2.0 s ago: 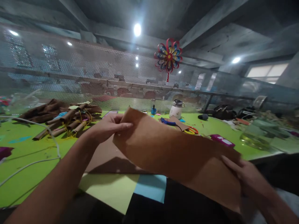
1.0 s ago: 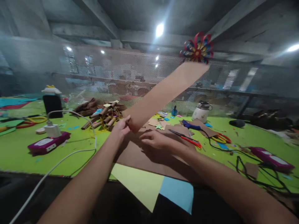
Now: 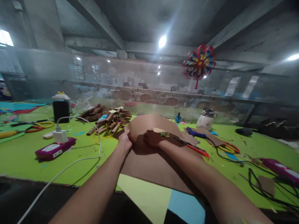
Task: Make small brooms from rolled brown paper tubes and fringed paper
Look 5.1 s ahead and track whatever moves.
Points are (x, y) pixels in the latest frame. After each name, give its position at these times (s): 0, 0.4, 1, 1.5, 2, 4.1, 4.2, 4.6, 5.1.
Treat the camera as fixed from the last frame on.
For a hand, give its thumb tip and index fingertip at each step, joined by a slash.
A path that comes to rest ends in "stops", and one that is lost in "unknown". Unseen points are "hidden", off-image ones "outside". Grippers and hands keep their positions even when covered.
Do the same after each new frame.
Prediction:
long brown paper sheet: (152, 123) (153, 124) (150, 127) (157, 123) (152, 123) hidden (178, 158) (174, 173) (174, 170)

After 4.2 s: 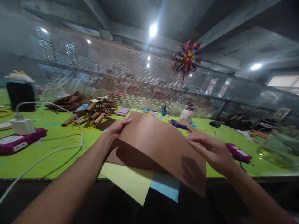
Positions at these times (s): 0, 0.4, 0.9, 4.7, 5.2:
long brown paper sheet: (161, 146) (157, 159) (157, 157) (157, 147) (151, 126)
left hand: (131, 120)/(133, 117) (133, 123)/(135, 120) (136, 122)/(137, 117) (152, 137)/(150, 137) (145, 124)/(143, 120)
right hand: (190, 143)/(187, 142) (159, 139)/(157, 140) (158, 132)/(156, 134) (159, 135)/(157, 128) unknown

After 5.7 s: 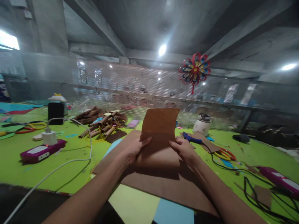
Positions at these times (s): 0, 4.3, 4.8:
long brown paper sheet: (159, 142) (148, 165) (147, 167)
left hand: (152, 139)/(155, 137) (150, 175)/(149, 165) (148, 162)/(148, 165)
right hand: (169, 141)/(172, 148) (146, 190)/(141, 177) (149, 200)/(143, 183)

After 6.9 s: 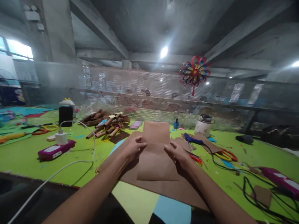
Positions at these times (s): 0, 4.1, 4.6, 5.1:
long brown paper sheet: (156, 154) (159, 162) (158, 159) (163, 150)
left hand: (150, 145)/(149, 141) (154, 153)/(156, 152) (152, 152)/(155, 145) (151, 136)/(151, 135)
right hand: (165, 147)/(164, 143) (174, 150)/(170, 151) (175, 147)/(168, 141) (172, 139)/(175, 146)

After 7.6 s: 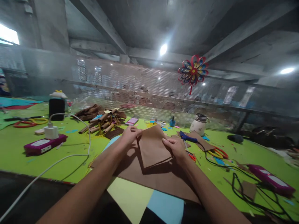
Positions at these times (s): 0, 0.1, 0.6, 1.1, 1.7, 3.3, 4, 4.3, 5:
long brown paper sheet: (154, 147) (153, 151) (154, 157) (150, 160) (154, 168) hidden (153, 167) (154, 167) (162, 165)
red utility knife: (191, 156) (191, 156) (191, 156) (191, 156) (191, 156) (177, 147) (183, 168) (189, 184) (199, 182)
left hand: (144, 130)/(141, 128) (150, 127)/(150, 124) (162, 141)/(162, 141) (157, 139)/(155, 141) (149, 144)/(142, 145) unknown
right hand: (163, 140)/(165, 148) (162, 141)/(165, 148) (163, 144)/(171, 152) (164, 142)/(170, 152) (171, 148)/(181, 159) (178, 149)/(179, 150) (185, 171)/(179, 168) (194, 187)/(186, 182) (206, 188)/(198, 179)

